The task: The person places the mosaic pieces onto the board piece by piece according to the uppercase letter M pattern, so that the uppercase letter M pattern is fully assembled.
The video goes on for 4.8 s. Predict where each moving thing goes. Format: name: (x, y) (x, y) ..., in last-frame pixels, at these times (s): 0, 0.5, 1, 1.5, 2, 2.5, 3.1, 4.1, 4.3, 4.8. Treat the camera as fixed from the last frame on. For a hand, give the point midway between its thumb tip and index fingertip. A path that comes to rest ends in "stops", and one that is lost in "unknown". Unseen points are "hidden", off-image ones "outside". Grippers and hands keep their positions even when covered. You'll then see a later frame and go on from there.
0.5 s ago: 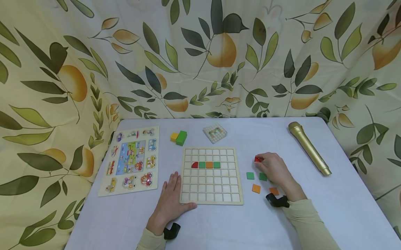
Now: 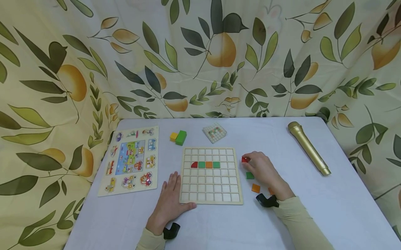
red quarter-circle mosaic tile: (245, 160) (230, 162) (226, 163) stops
right hand: (249, 162) (235, 163) (231, 165) (229, 164) (228, 165) (229, 165) (246, 162) (255, 175) stops

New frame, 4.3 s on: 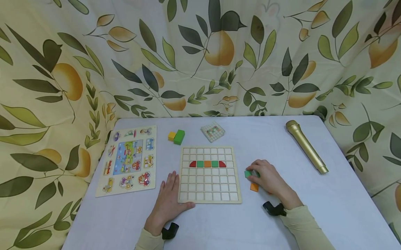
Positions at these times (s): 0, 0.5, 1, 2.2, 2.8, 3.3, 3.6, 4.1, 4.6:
green square mosaic tile: (248, 174) (248, 172) (247, 170) (240, 168) (226, 169) (214, 171) (207, 170) (199, 172) (194, 172)
right hand: (254, 174) (254, 173) (253, 171) (246, 169) (231, 170) (220, 172) (213, 170) (206, 173) (201, 172)

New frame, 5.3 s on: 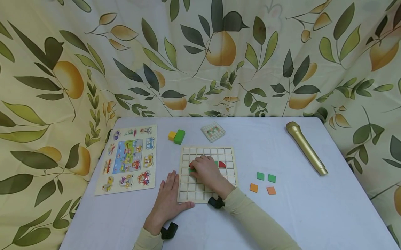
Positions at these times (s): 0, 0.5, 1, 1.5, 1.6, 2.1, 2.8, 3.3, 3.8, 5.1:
right hand: (198, 171) (199, 174) (199, 172) (198, 172) (198, 172) (200, 172) (210, 173) (235, 169) (258, 170) (268, 177)

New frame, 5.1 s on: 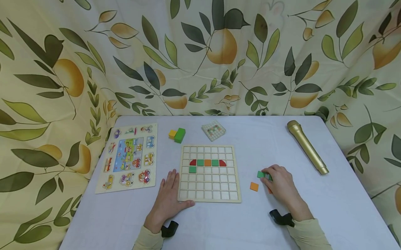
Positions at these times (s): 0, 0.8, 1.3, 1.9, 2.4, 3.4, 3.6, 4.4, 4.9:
green square mosaic tile: (261, 174) (253, 171) (247, 170) (237, 169) (227, 168) (210, 170) stops
right hand: (269, 176) (261, 173) (254, 172) (244, 170) (233, 169) (218, 171) stops

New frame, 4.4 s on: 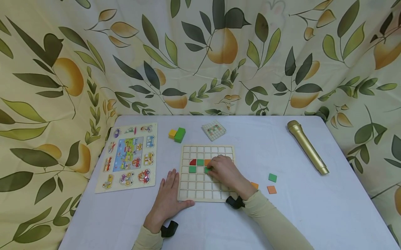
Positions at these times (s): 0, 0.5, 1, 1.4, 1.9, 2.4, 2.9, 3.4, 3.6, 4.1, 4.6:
right hand: (214, 171) (215, 171) (214, 172) (215, 174) (222, 173) (246, 171) (267, 171) (277, 174) (279, 177) stops

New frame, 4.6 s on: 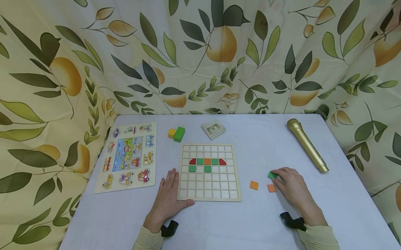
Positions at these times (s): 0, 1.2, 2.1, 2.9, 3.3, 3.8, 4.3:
green square mosaic tile: (272, 175) (236, 167) (225, 168) stops
right hand: (279, 176) (243, 167) (232, 169) (230, 170) (230, 170) (230, 171) (238, 169)

